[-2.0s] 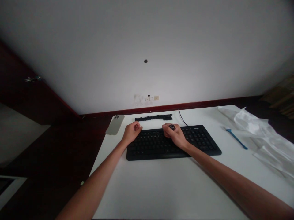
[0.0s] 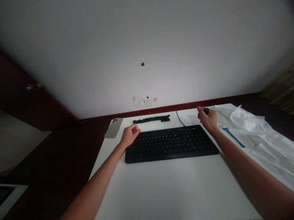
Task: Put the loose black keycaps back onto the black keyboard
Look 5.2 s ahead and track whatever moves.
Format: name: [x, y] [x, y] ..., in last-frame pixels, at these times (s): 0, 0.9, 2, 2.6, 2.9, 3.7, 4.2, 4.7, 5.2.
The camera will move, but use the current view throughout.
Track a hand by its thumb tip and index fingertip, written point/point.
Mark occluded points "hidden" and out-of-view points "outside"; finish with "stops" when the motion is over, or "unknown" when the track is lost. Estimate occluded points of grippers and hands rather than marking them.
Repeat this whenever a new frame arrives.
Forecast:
black handheld tool: [205, 112] [202, 114] [204, 117] [203, 117] [204, 117] [203, 117] stops
black keycap: hidden hidden hidden [162, 120] [163, 122] [163, 124] [167, 133] [169, 135] [168, 136]
left hand: [140, 129]/[137, 132] [170, 164]/[173, 147] [158, 126]/[160, 121] [161, 123]/[163, 120] [162, 124]/[163, 122] [162, 125]/[164, 125] [169, 137]/[172, 135] [172, 140]/[173, 138] [172, 140]/[173, 138]

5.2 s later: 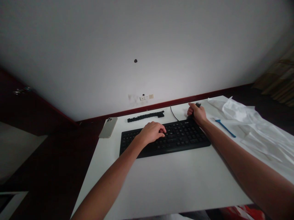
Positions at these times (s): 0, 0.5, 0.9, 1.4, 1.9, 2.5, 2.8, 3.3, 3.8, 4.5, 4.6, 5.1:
black handheld tool: [193, 112] [193, 112] [193, 111] [189, 111] [172, 117] [165, 121] [163, 123] [164, 123] [164, 124] [198, 114] stops
left hand: [165, 136]/[166, 133] [163, 131]/[164, 129] [157, 125]/[155, 126] [157, 124]/[155, 127] [157, 124]/[155, 127] [157, 124]/[155, 127] [156, 125]/[155, 127] [156, 125]/[156, 126] [156, 125]/[156, 127] [164, 129]/[156, 128] [165, 132]/[156, 128] [164, 132]/[156, 128]
right hand: [187, 103]/[194, 109] [187, 103]/[194, 108] [191, 100]/[193, 105] [186, 99]/[188, 103] [160, 116]/[171, 124] [154, 120]/[164, 127] [154, 121]/[162, 130] [154, 122]/[162, 130] [155, 123]/[162, 131] [199, 101]/[206, 108] [198, 102]/[205, 108] [196, 102]/[204, 108]

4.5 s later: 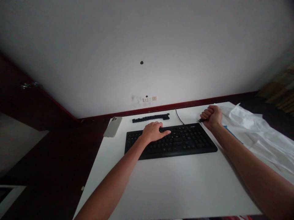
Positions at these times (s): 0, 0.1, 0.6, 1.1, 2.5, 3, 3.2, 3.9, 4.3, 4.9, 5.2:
black keycap: hidden hidden hidden hidden [167, 126] [169, 132] stops
left hand: [170, 132]/[161, 130] [172, 135]/[162, 130] [170, 135]/[162, 130] [169, 125]/[164, 118] [173, 129]/[173, 129] [176, 137]/[178, 134] [175, 137]/[177, 135] [175, 139]/[177, 135] [175, 136]/[176, 136] [173, 137]/[173, 137] [173, 136]/[173, 137]
right hand: [207, 106]/[214, 113] [206, 107]/[213, 114] [204, 106]/[211, 113] [203, 106]/[210, 113] [202, 105]/[209, 113] stops

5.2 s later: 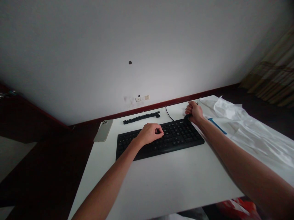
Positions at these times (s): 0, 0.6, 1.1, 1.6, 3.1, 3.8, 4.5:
black handheld tool: [190, 114] [190, 113] [190, 113] [190, 113] [189, 113] [172, 115] [165, 121]
left hand: [163, 134]/[162, 135] [163, 135]/[162, 136] [164, 135]/[165, 134] [164, 135]/[164, 134] [151, 124]/[149, 125] [153, 123]/[150, 127] [153, 124]/[150, 129]
right hand: [187, 101]/[194, 107] [187, 101]/[194, 107] [186, 102]/[194, 107] [186, 102]/[194, 107] [189, 100]/[196, 106] [161, 114]/[171, 121] [154, 122]/[163, 128]

